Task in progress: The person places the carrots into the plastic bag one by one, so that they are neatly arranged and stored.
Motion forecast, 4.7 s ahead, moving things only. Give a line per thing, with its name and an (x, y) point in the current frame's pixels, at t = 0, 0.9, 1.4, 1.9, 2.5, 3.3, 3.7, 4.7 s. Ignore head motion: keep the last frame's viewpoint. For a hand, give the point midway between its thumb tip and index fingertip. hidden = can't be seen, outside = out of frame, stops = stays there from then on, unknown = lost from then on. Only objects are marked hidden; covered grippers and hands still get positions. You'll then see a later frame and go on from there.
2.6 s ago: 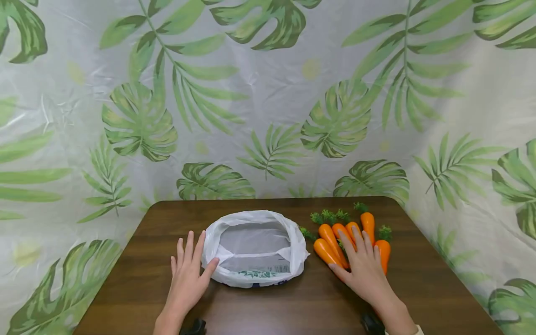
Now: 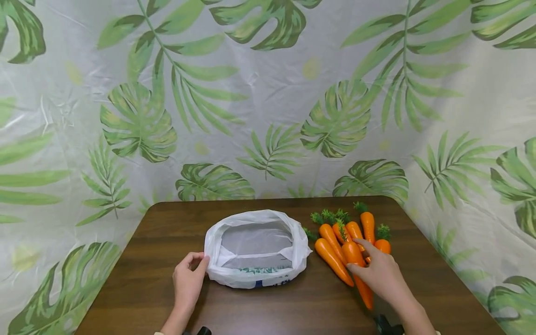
orange carrot with green top: (358, 273) (324, 252) (306, 242) (278, 231) (260, 252) (258, 267) stops
right hand: (352, 250) (319, 232) (298, 226) (269, 221) (251, 247) (250, 263) (251, 263) (269, 235)

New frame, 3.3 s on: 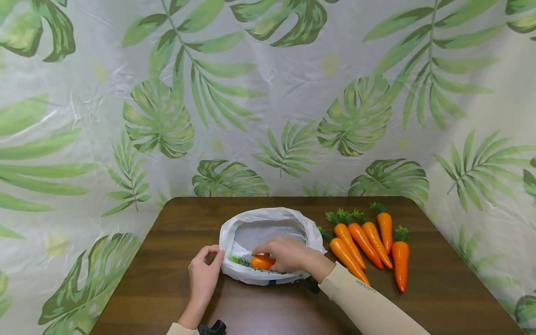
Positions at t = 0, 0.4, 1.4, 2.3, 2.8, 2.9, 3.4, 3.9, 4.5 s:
right hand: (265, 259) (265, 260) (284, 233) (336, 234) (338, 244) (338, 245) (333, 250) (333, 249) (338, 241)

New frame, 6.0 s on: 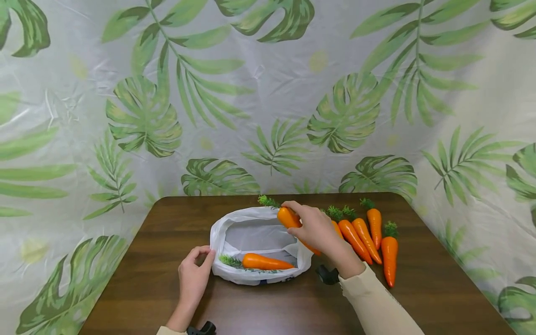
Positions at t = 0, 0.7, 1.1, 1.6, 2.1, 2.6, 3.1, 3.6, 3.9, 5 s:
orange carrot with green top: (297, 229) (272, 236) (267, 245) (263, 254) stops
right hand: (288, 217) (262, 232) (257, 241) (258, 249) (258, 247) (266, 234) (289, 217) (312, 215) (321, 219) (330, 229)

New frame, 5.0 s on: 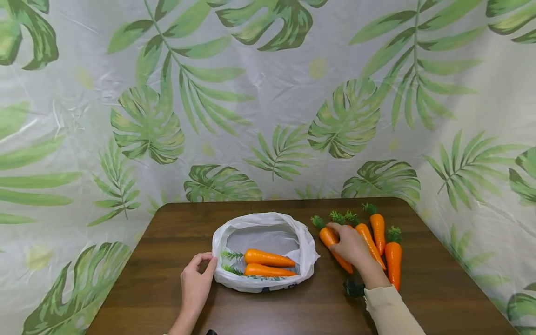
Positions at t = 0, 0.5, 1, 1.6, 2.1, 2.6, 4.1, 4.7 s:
orange carrot with green top: (335, 248) (331, 251) (332, 251) (333, 247) (332, 242) (328, 236) (289, 228) (275, 232)
right hand: (332, 234) (327, 237) (328, 238) (330, 233) (328, 227) (324, 222) (282, 219) (269, 226)

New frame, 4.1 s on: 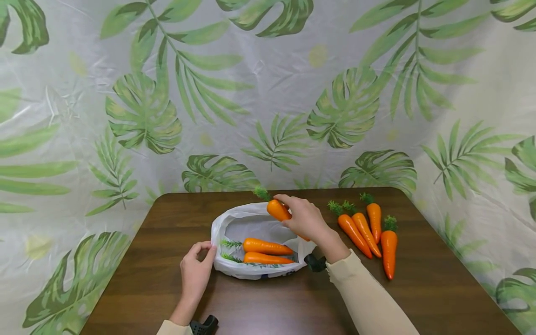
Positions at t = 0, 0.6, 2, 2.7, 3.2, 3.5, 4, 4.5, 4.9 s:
orange carrot with green top: (287, 219) (273, 223) (267, 234) stops
right hand: (281, 210) (268, 217) (263, 228) (261, 225) (264, 218) (271, 213) (284, 206) (298, 206) (314, 207)

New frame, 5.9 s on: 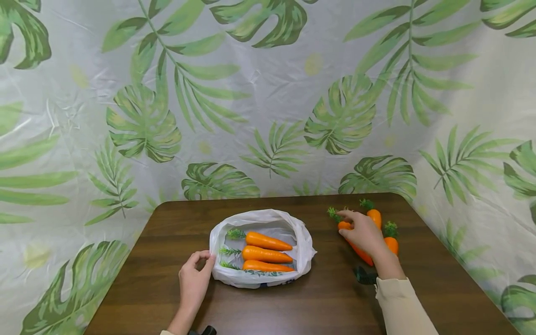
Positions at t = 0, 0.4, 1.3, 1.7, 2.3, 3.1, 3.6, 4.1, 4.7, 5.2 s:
orange carrot with green top: (355, 244) (354, 242) (344, 246) (342, 246) (344, 243) (342, 235) (334, 232) (324, 228) (311, 224) (295, 219)
right hand: (341, 220) (343, 224) (337, 232) (335, 232) (337, 227) (333, 221) (325, 218) (316, 215) (303, 212) (289, 211)

